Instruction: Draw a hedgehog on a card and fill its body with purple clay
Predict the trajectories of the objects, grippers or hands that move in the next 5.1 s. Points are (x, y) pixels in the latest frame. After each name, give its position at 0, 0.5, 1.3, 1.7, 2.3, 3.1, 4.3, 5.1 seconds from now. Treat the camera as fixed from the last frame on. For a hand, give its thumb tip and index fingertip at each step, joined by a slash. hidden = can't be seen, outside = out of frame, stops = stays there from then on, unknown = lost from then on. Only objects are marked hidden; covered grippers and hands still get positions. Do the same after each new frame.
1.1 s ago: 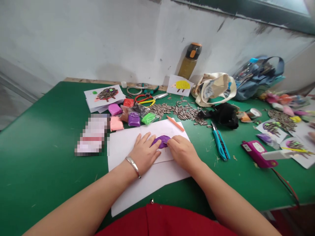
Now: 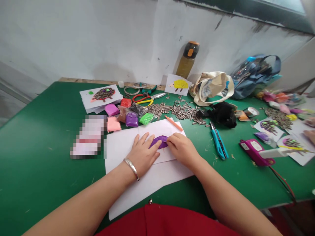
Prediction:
right hand: (170, 140)/(168, 144) (169, 143)/(165, 144) (169, 148)/(163, 149) (170, 144)/(164, 144) (166, 144)/(161, 144) (164, 142)/(161, 144) (171, 137)/(165, 137) (169, 142)/(162, 142)

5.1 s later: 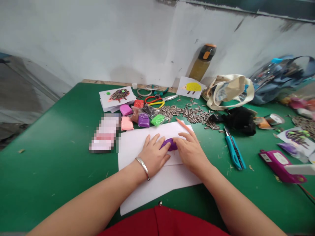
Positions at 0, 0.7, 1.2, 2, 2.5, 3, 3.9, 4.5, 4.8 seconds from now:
left hand: (168, 155)/(170, 144) (168, 155)/(171, 144) (169, 154)/(171, 145) (169, 153)/(171, 144) (166, 150)/(169, 142) (166, 150)/(167, 142) (162, 147)/(163, 142) (165, 153)/(164, 140) (165, 153)/(164, 141)
right hand: (180, 144)/(172, 144) (183, 143)/(175, 141) (185, 147)/(177, 144) (183, 147)/(178, 148) (187, 140)/(181, 140) (177, 145)/(169, 141) (171, 147)/(163, 146) (168, 146)/(163, 148) (168, 148)/(161, 148)

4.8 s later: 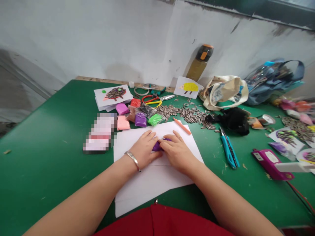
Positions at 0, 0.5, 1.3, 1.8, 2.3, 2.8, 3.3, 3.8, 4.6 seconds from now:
sunflower seed: hidden hidden hidden hidden hidden hidden hidden (174, 139) (172, 152)
right hand: (165, 148)/(158, 148) (165, 146)/(159, 147) (170, 140)/(165, 142) (169, 147)/(163, 149) (170, 149)/(164, 151) (172, 142)/(166, 142) (179, 136)/(172, 138) (178, 138)/(173, 141) (176, 150)/(176, 155)

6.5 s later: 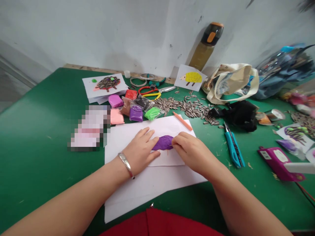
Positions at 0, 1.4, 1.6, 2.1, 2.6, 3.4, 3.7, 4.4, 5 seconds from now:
sunflower seed: (172, 145) hidden (176, 139) (171, 150) (172, 148) (172, 147) (172, 147) (175, 145) (178, 140)
right hand: (175, 143)/(173, 148) (174, 144)/(172, 150) (179, 138)/(177, 142) (176, 147)/(176, 153) (176, 146)/(176, 151) (172, 147)/(173, 152) (174, 145)/(175, 150) (179, 142)/(178, 148) (181, 139)/(181, 144)

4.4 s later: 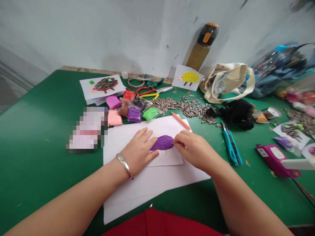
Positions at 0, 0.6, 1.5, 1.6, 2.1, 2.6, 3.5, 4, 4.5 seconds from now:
right hand: (177, 142)/(177, 148) (179, 139)/(179, 144) (177, 140)/(178, 146) (177, 141)/(177, 146) (176, 140)/(177, 145) (177, 141)/(176, 145) (170, 138)/(167, 141) stops

